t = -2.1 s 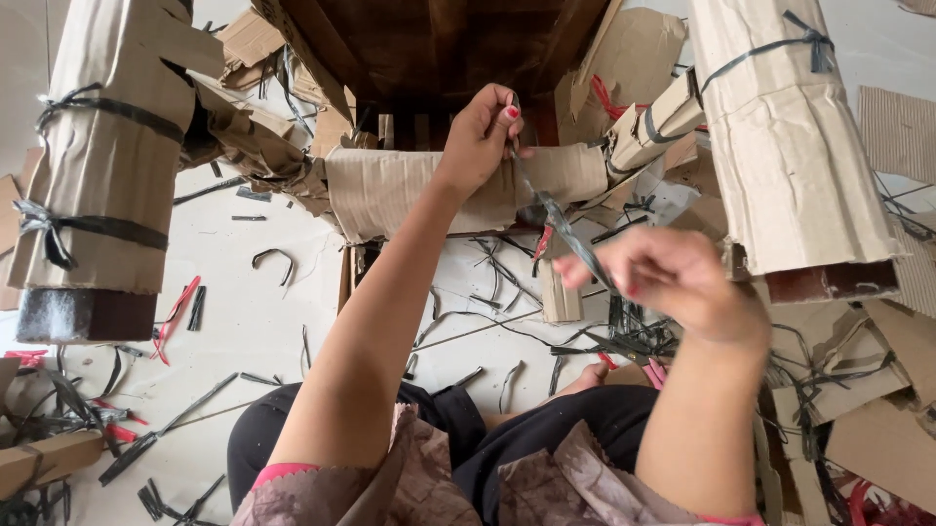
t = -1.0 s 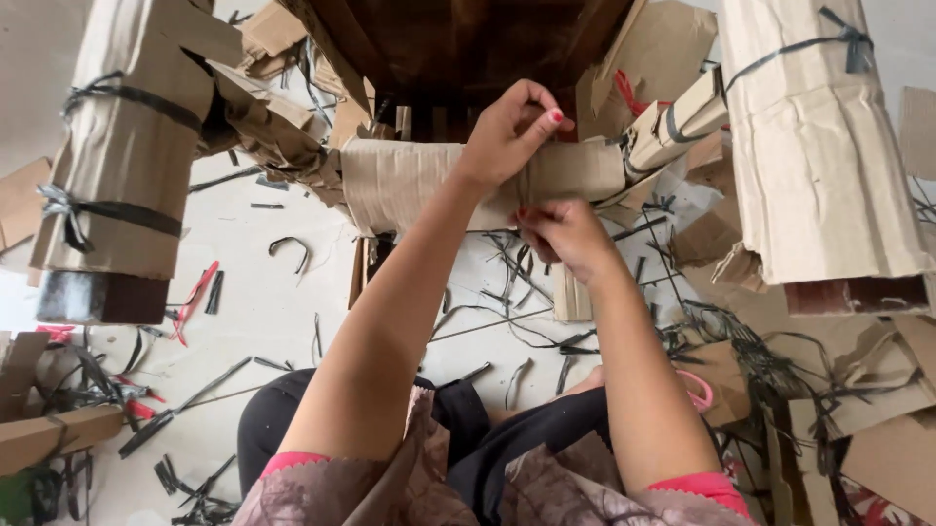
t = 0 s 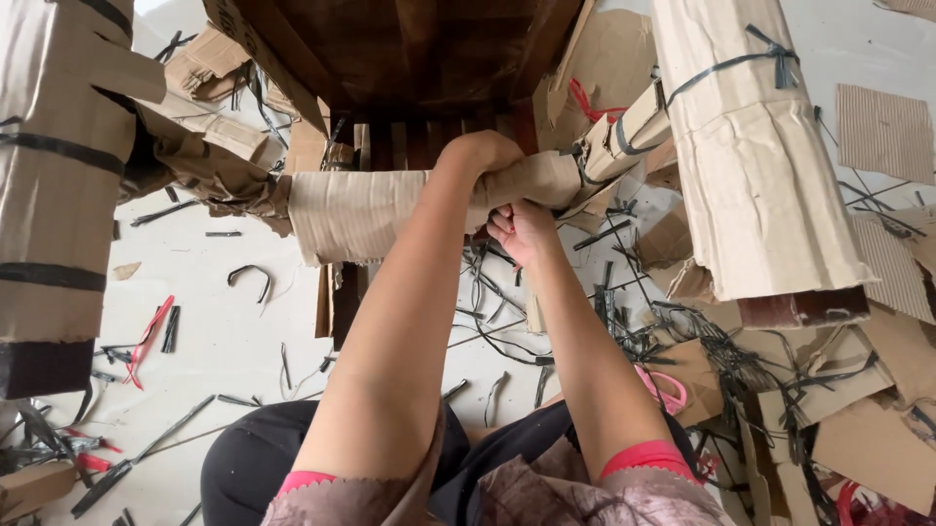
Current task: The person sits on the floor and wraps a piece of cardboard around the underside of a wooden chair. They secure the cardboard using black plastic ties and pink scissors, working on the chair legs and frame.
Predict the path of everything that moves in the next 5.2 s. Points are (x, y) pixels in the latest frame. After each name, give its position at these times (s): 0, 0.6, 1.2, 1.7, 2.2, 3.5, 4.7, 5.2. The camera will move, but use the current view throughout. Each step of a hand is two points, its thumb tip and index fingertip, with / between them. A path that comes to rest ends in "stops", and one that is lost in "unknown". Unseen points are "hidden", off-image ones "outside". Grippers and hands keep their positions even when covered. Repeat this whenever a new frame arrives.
black plastic tie: (497, 234) (493, 232) (538, 179) (536, 199) (524, 198) (523, 248) (515, 242) (516, 226)
left hand: (526, 158)/(503, 166) (517, 153)/(520, 151) (537, 164)/(539, 169) (561, 225)/(559, 229) (539, 239)/(543, 240) (516, 246)/(528, 227) (516, 229)/(519, 230) (522, 241)/(521, 230)
right hand: (501, 194)/(512, 201) (507, 201)/(505, 201) (543, 198)/(543, 224) (538, 194)/(529, 226) (544, 204)/(547, 234) (518, 353)/(525, 362) (510, 317)/(497, 297) (510, 217)/(513, 222)

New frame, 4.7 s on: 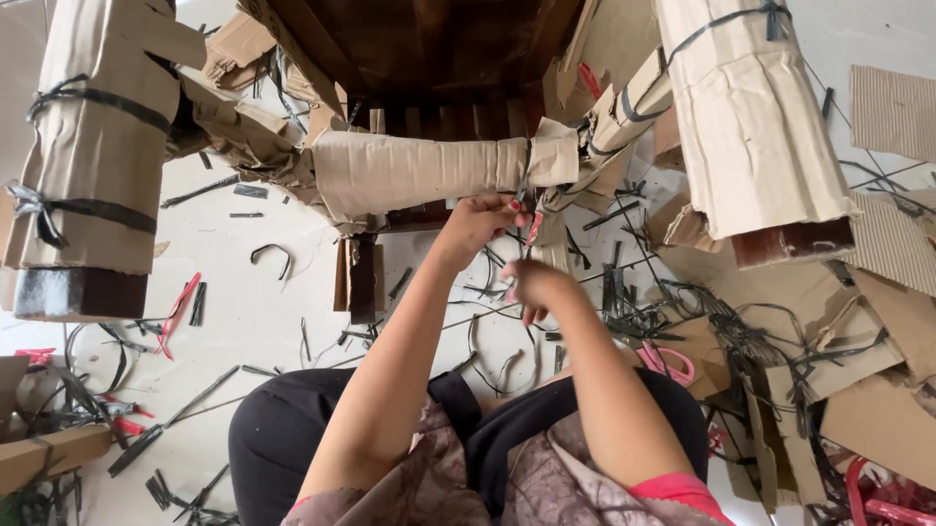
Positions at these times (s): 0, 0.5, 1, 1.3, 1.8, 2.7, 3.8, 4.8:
black plastic tie: (522, 219) (522, 201) (523, 217) (530, 213) (523, 196) (531, 192) (518, 218) (512, 209)
left hand: (523, 204)/(526, 206) (528, 215)/(528, 205) (523, 245)/(514, 222) (519, 246)/(512, 213) (521, 200)/(520, 204) (533, 207)/(530, 197) (523, 240)/(531, 255) (505, 227)/(504, 222)
right hand: (517, 293)/(504, 275) (517, 193)/(519, 198) (528, 197)/(527, 200) (521, 228)/(524, 219) (517, 211)/(518, 205) (546, 191)/(545, 208) (514, 205)/(515, 197) (528, 305)/(508, 315)

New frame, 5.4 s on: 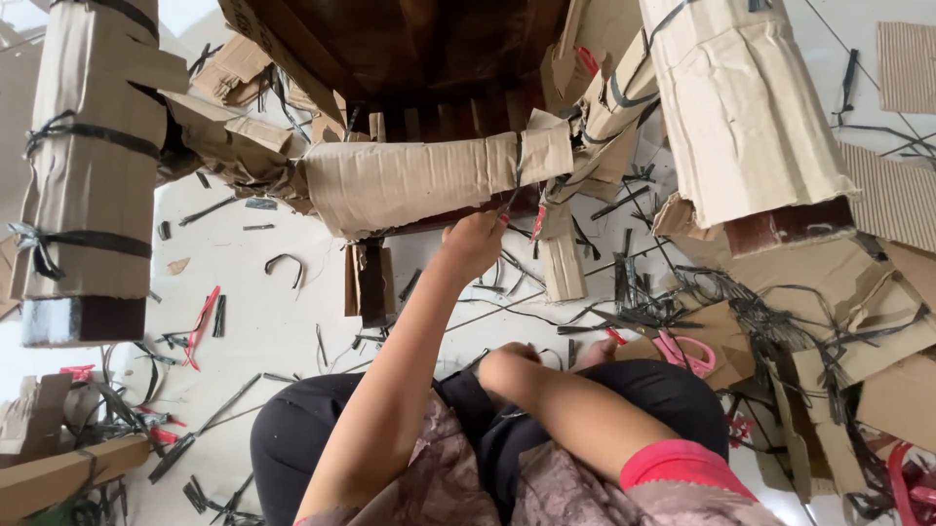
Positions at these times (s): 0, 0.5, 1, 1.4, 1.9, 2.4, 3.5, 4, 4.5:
black plastic tie: (510, 202) (510, 200) (511, 194) (519, 193) (507, 187) (517, 205) (526, 201) (527, 196) (521, 183)
left hand: (499, 220)/(500, 224) (503, 218)/(501, 236) (518, 222)/(500, 208) (507, 208)/(512, 201) (492, 210)/(510, 217) (510, 242)/(511, 254) (517, 183)/(517, 185) (517, 180)/(515, 185) (512, 187)/(514, 184)
right hand: (483, 364)/(486, 367) (516, 222)/(502, 207) (507, 203)/(509, 194) (531, 199)/(522, 196) (510, 173)/(507, 176) (529, 189)/(530, 192) (530, 227)/(533, 224) (526, 211)/(528, 204) (533, 191)/(518, 179)

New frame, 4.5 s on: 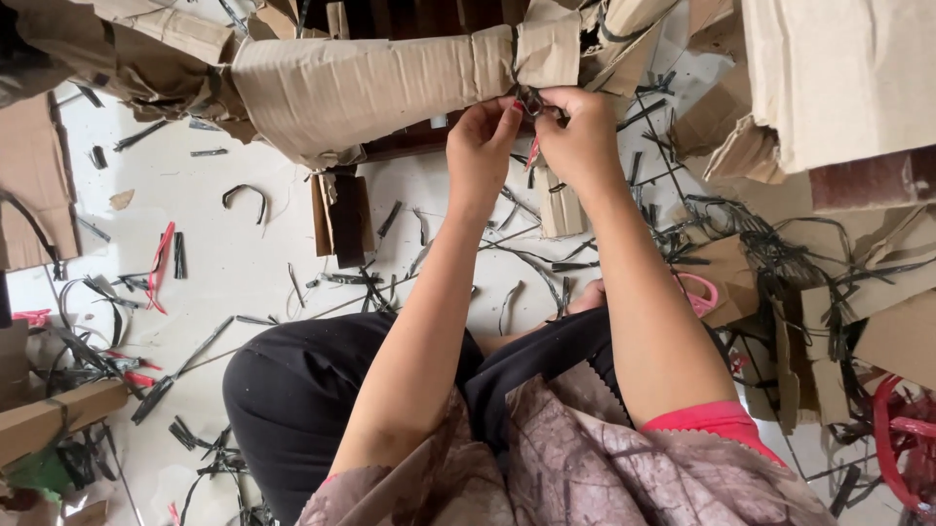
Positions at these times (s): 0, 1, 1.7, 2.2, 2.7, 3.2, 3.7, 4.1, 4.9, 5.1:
black plastic tie: (526, 102) (529, 104) (510, 108) (519, 89) (523, 97) (516, 116) (511, 134) (491, 158) (489, 170) (488, 176)
pink scissors: (695, 295) (695, 295) (695, 295) (695, 295) (695, 295) (676, 287) (661, 275) (668, 271) (597, 217) (557, 213)
left hand: (515, 107)/(518, 104) (513, 129)/(521, 110) (474, 94)/(481, 99) (532, 92)/(526, 103) (521, 103)/(530, 119) (510, 122)/(525, 150) (502, 135)/(519, 162) (476, 166)/(492, 194) (478, 189)/(490, 215) (479, 192)/(491, 218)
right hand: (541, 114)/(523, 97) (543, 121)/(528, 110) (521, 116)/(525, 119) (507, 111)/(502, 130) (513, 197)/(513, 196) (671, 292)/(680, 291) (663, 295)/(668, 288) (672, 290)/(687, 282) (611, 266)/(614, 263) (569, 248)/(582, 249)

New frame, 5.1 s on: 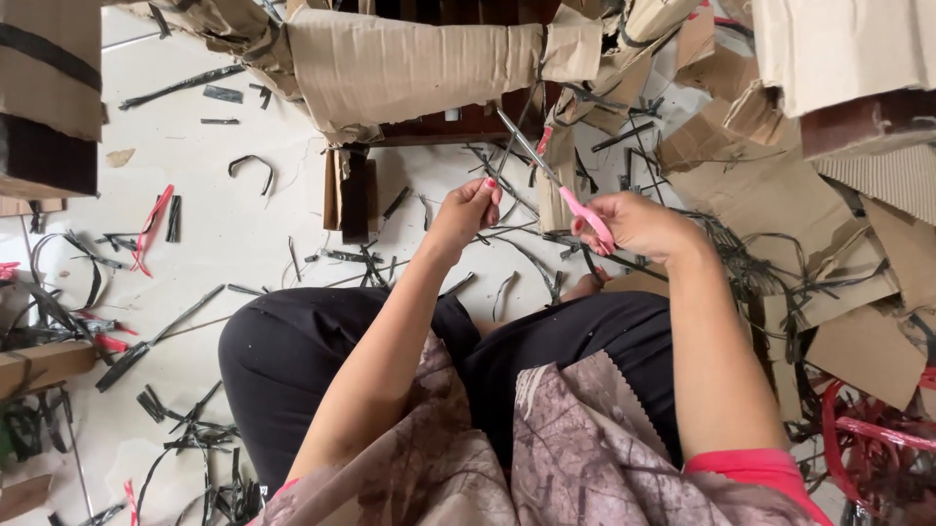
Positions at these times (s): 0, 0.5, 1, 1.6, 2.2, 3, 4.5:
black plastic tie: (502, 164) (524, 239) (413, 198) (446, 187) (452, 129) (384, 66) (348, 19)
pink scissors: (566, 196) (583, 215) (664, 235) (621, 237) (540, 240) hidden hidden
left hand: (491, 177)/(501, 203) (503, 236)/(500, 236) (412, 205)/(420, 180) (446, 212)/(455, 202) (398, 161)/(437, 162) (377, 116)/(389, 113) (362, 67)/(375, 66)
right hand: (573, 230)/(583, 234) (593, 242)/(597, 246) (667, 271)/(663, 259) (494, 210)/(490, 198) (482, 74)/(481, 103) (379, 22)/(391, 34) (379, 18)/(382, 29)

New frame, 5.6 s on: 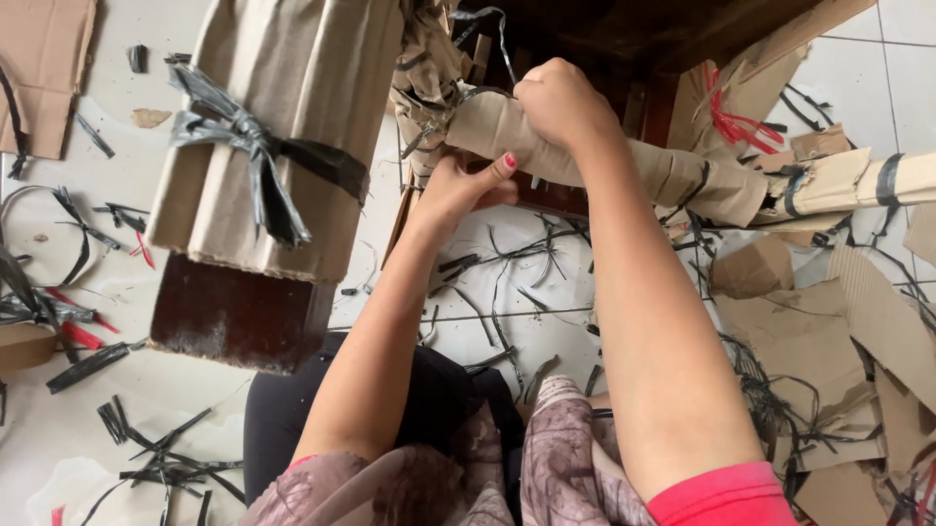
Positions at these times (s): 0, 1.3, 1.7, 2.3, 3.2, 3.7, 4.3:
black plastic tie: (497, 88) (509, 140) (511, 134) (511, 139) (519, 148) (507, 151) (503, 151)
left hand: (519, 159)/(514, 160) (522, 162)/(479, 174) (525, 163)/(506, 144) (522, 165)/(515, 168) (491, 206)/(485, 198) (487, 197)/(484, 163) (487, 180)/(488, 167)
right hand: (536, 105)/(549, 100) (502, 96)/(480, 65) (514, 83)/(504, 103) (539, 81)/(535, 91) (512, 189)/(499, 187) (490, 189)/(494, 193) (496, 212)/(508, 210)

